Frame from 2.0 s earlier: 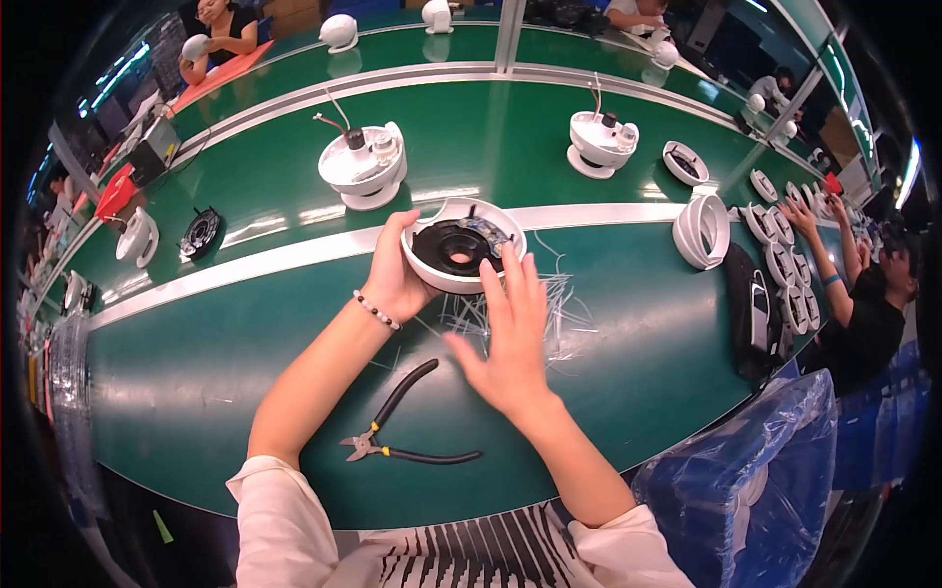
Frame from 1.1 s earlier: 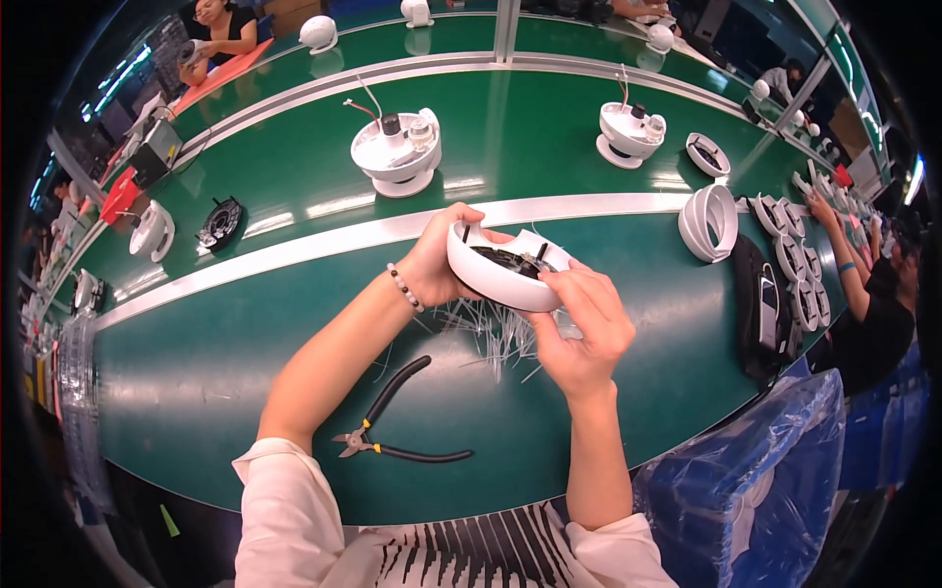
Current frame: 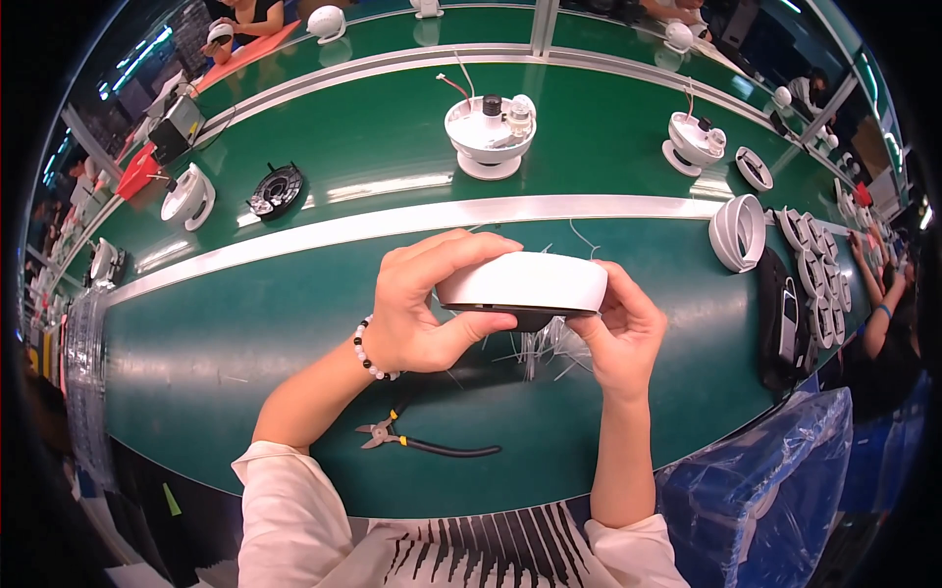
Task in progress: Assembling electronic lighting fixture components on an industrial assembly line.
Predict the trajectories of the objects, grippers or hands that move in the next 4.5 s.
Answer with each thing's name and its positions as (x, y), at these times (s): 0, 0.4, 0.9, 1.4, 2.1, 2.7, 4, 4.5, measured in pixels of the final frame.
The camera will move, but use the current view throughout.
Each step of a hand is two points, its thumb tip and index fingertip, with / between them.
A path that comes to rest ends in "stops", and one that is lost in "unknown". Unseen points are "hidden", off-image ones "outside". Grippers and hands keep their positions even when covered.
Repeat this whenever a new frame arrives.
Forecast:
white ring housing with black disc fitted: (523, 287) (384, 283) (343, 155) (307, 154) stops
black and yellow cutting pliers: (406, 437) (406, 437) (406, 437) (397, 439) (557, 241) (515, 249) (411, 267) (391, 275)
white fixture base with wires: (490, 134) (490, 134) (490, 134) (490, 134) (514, 139) (374, 231) (250, 279) (246, 287)
left hand: (512, 322)/(513, 248) (488, 325)/(489, 246) (396, 165)/(390, 136) (431, 180)/(436, 161) (518, 168)/(517, 151) (342, 278)/(377, 209) (217, 304)/(258, 269) (214, 306)/(251, 280)
right hand: (558, 317)/(584, 263) (532, 311)/(558, 253) (398, 470)/(358, 397) (417, 466)/(390, 418) (574, 286)/(506, 238) (490, 301)/(498, 237) (373, 313)/(343, 264) (355, 309)/(328, 270)

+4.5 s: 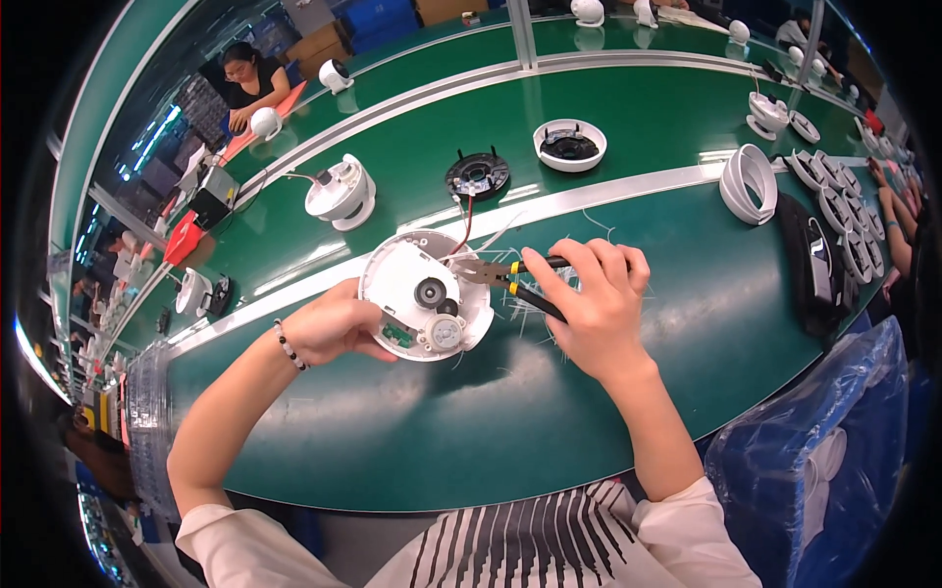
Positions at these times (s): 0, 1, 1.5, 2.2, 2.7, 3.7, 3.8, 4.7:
black and yellow cutting pliers: (518, 278) (489, 294) (483, 295) (462, 301) (611, 274) (676, 251) (685, 252) (621, 286)
white fixture base with wires: (425, 295) (408, 322) (395, 326) (377, 338) (342, 278) (288, 234) stops
black disc with circuit board: (477, 176) (477, 176) (477, 176) (477, 176) (477, 176) (544, 133) (549, 132) (253, 358)
left hand: (383, 322)/(411, 292) (374, 338)/(407, 316) (362, 347)/(395, 321) (350, 350)/(381, 326) (322, 308)/(342, 281) (560, 149)/(565, 137) (567, 150)/(567, 143) (427, 214)/(438, 228)
right hand: (553, 295)/(539, 258) (527, 292)/(505, 268) (531, 305)/(500, 273) (510, 300)/(485, 280) (595, 313)/(614, 268) (702, 248)/(666, 228) (713, 254)/(677, 230) (657, 288)/(611, 259)

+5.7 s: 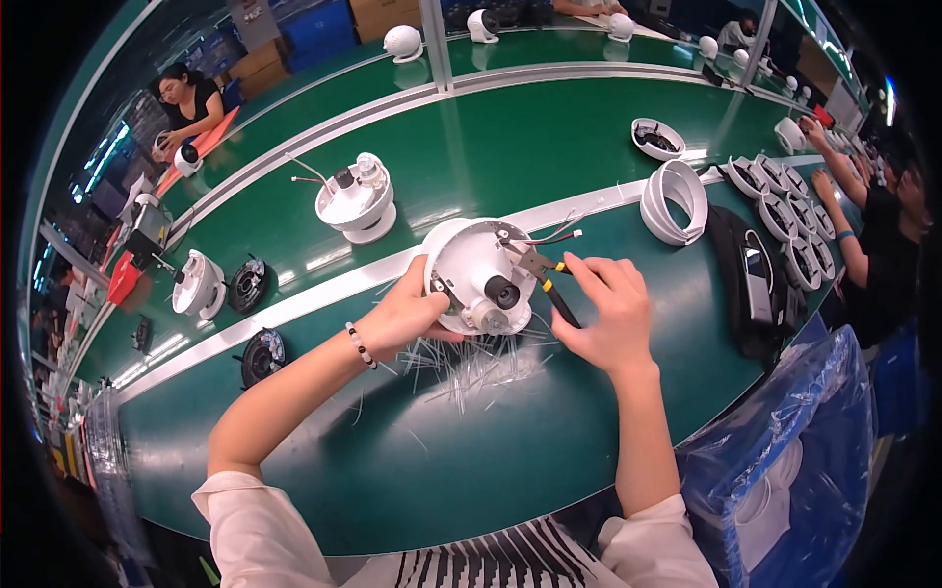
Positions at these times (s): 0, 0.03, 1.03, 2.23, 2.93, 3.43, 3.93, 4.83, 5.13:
black and yellow cutting pliers: (552, 279) (550, 278) (529, 258) (400, 385) (389, 367) (406, 384) (371, 376) (394, 367) (406, 350)
white fixture base with wires: (480, 276) (479, 277) (467, 142) (565, 132) stops
white fixture base with wires: (199, 285) (199, 285) (199, 285) (199, 285) (199, 285) (230, 264) (305, 356) (308, 336) (296, 227)
black disc with circuit board: (249, 284) (249, 284) (249, 284) (215, 320) (176, 408) stops
left hand: (445, 303)/(456, 251) (444, 303)/(454, 252) (471, 162)/(490, 155) (189, 342)/(188, 330) (231, 275)/(257, 289) (254, 255)/(259, 252) (329, 380)/(334, 319) (340, 363)/(333, 297) (320, 251)/(324, 227)
right hand: (568, 305)/(572, 258) (565, 305)/(570, 259) (548, 285)/(573, 232) (501, 328)/(503, 292) (488, 352)/(482, 302) (481, 369)/(482, 316) (441, 381)/(434, 333) (435, 377)/(436, 333) (454, 362)/(462, 313)

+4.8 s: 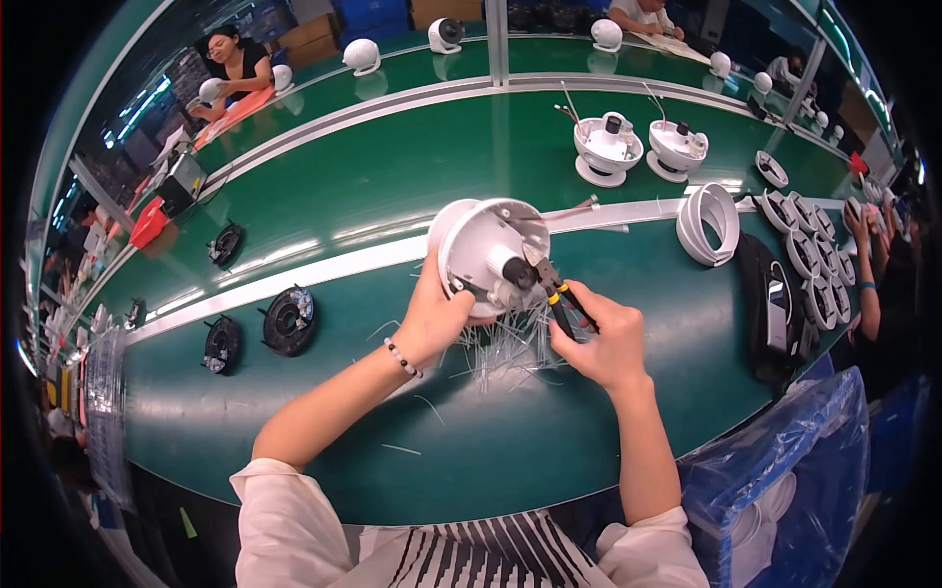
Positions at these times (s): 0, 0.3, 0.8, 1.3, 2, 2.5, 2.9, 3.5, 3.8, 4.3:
black and yellow cutting pliers: (561, 297) (586, 280) (623, 266) (617, 302) (606, 293) stops
white fixture base with wires: (490, 257) (455, 162) (413, 150) stops
black disc with circuit board: (290, 320) (290, 320) (290, 320) (278, 326) (279, 311) (252, 308) (226, 303) (260, 314) (284, 345) (302, 351)
white plastic ring: (712, 223) (712, 223) (712, 223) (712, 223) (690, 229) (461, 299) (390, 453) (333, 393) (286, 342) (302, 349)
left hand: (466, 299)/(464, 238) (446, 194)/(446, 175) (400, 181)/(406, 196) (281, 323)/(264, 286) (268, 297)/(267, 295) (270, 263)/(282, 274) (255, 263)/(267, 272) (282, 292)/(303, 281) (283, 314)/(339, 300) (308, 315)/(351, 310)
right hand: (560, 322)/(572, 281) (581, 310)/(600, 266) (626, 291)/(647, 256) (633, 282)/(661, 268) (685, 240)/(696, 235) (492, 378)/(517, 361) (413, 450)/(434, 442) (343, 440)/(388, 334) (333, 395)/(364, 275) (326, 416)/(360, 289)

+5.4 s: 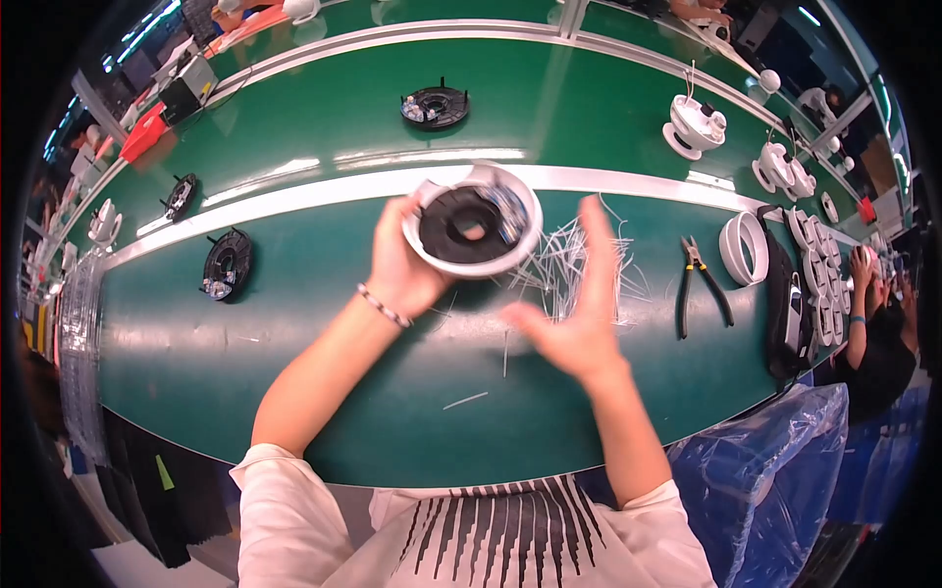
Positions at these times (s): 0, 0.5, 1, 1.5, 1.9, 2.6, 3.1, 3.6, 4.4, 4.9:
black disc with circuit board: (471, 225) (382, 124) (444, 113) stops
black disc with circuit board: (434, 107) (434, 107) (434, 107) (434, 107) (541, 109) (311, 261) (305, 267) (359, 256) (359, 273) (365, 298)
white plastic ring: (471, 222) (384, 127) (443, 113) stops
white plastic ring: (746, 247) (752, 250) (779, 240) (644, 249) (625, 248) (419, 393) (397, 390) (444, 262) (449, 267) (392, 306)
left hand: (416, 193)/(467, 189) (348, 111)/(364, 126) (459, 69)/(450, 58) (525, 117)/(499, 65) (519, 119)/(513, 100) (321, 262)/(321, 241) (310, 264)/(326, 242) (413, 296)/(417, 246) (341, 235)/(419, 224) (359, 245)/(431, 242)
right hand: (513, 305)/(601, 208) (727, 241)/(741, 239) (763, 235)/(762, 243) (613, 301)/(626, 286) (612, 308)/(614, 295) (477, 406)/(458, 386) (407, 454)/(385, 344) (412, 319)/(501, 209) (415, 344)/(517, 213) (384, 374)/(443, 237)

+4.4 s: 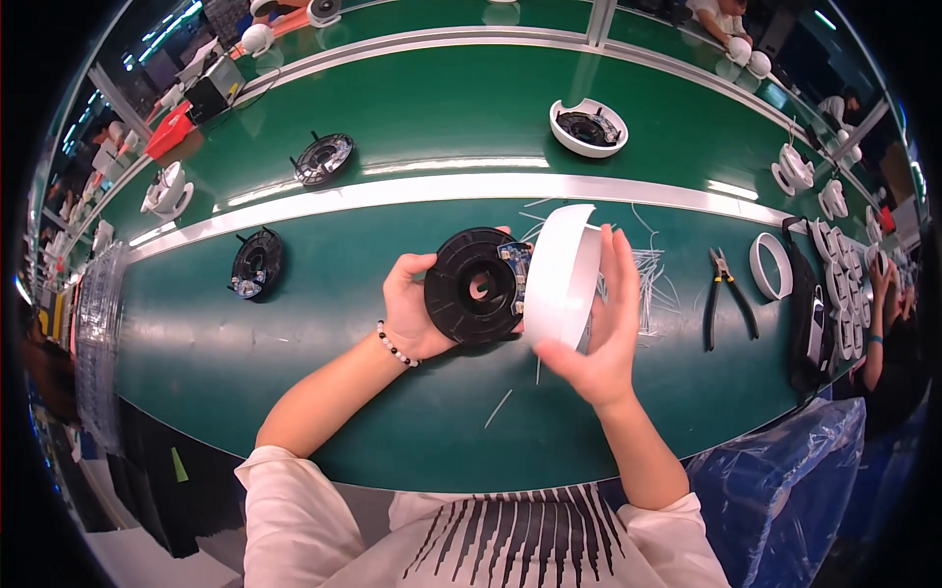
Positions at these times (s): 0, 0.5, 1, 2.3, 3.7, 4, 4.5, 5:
black disc with circuit board: (478, 285) (489, 312) (487, 313) (573, 110) stops
black disc with circuit board: (324, 159) (324, 159) (324, 159) (324, 159) (349, 175) (321, 185) (401, 259) (399, 278)
white plastic ring: (561, 282) (492, 317) (486, 316) (574, 110) stops
white plastic ring: (770, 266) (770, 266) (770, 266) (790, 238) (477, 406) (455, 400) (498, 261) (459, 283)
left hand: (431, 242)/(507, 234) (447, 252)/(515, 253) (458, 273)/(513, 273) (390, 112)/(374, 97) (421, 161)/(417, 139) (408, 152)/(407, 139) (436, 215)/(482, 210) (421, 210)/(483, 224)
right hand: (519, 356)/(612, 232) (470, 384)/(546, 251) (470, 383)/(534, 248) (787, 254)/(793, 250) (473, 473)/(494, 341) (487, 459)/(469, 324) (464, 334)/(564, 207) (439, 359)/(538, 219)

